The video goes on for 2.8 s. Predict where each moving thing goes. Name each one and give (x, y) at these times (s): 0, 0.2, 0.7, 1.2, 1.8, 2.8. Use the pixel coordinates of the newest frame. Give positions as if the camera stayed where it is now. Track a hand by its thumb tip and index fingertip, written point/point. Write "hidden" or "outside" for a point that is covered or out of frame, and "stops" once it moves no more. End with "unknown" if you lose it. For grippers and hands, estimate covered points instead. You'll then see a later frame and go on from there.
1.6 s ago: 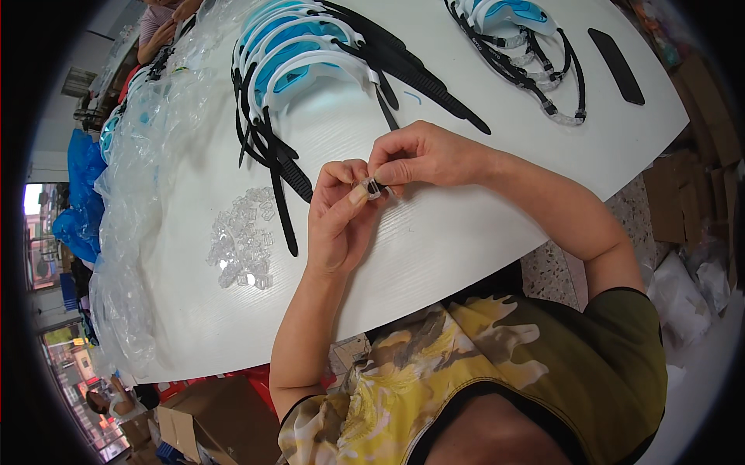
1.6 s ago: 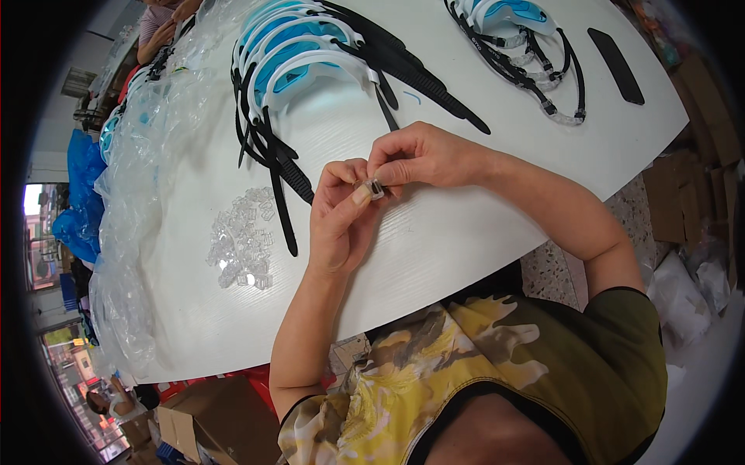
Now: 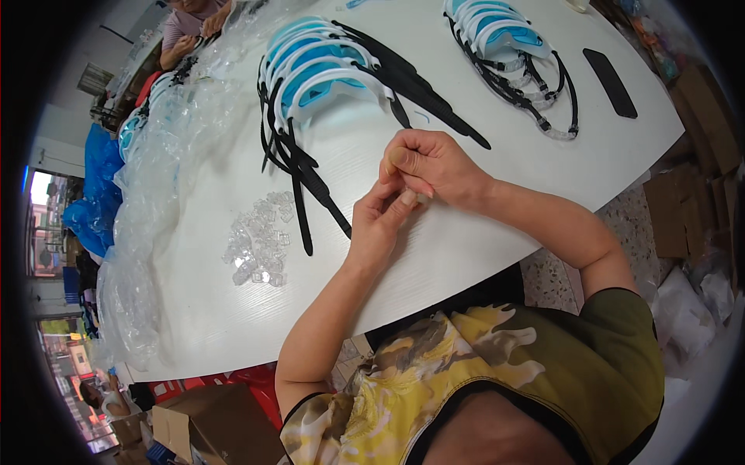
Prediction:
white and blue swim goggles with black strap: (334, 79) (337, 79) (339, 76) (338, 82) (340, 88) (347, 95)
clear plastic strap buckle: (419, 198) (421, 195) (395, 144) (408, 153) (419, 163) (411, 159)
left hand: (413, 191)/(418, 179) (418, 197)/(424, 182) (398, 153)/(386, 133) (398, 161)/(403, 141) (425, 175)/(410, 156) (415, 169)/(404, 145)
right hand: (390, 150)/(391, 172) (396, 144)/(399, 168) (405, 143)/(396, 125) (431, 145)/(427, 150) (427, 144)/(417, 148) (430, 144)/(433, 149)

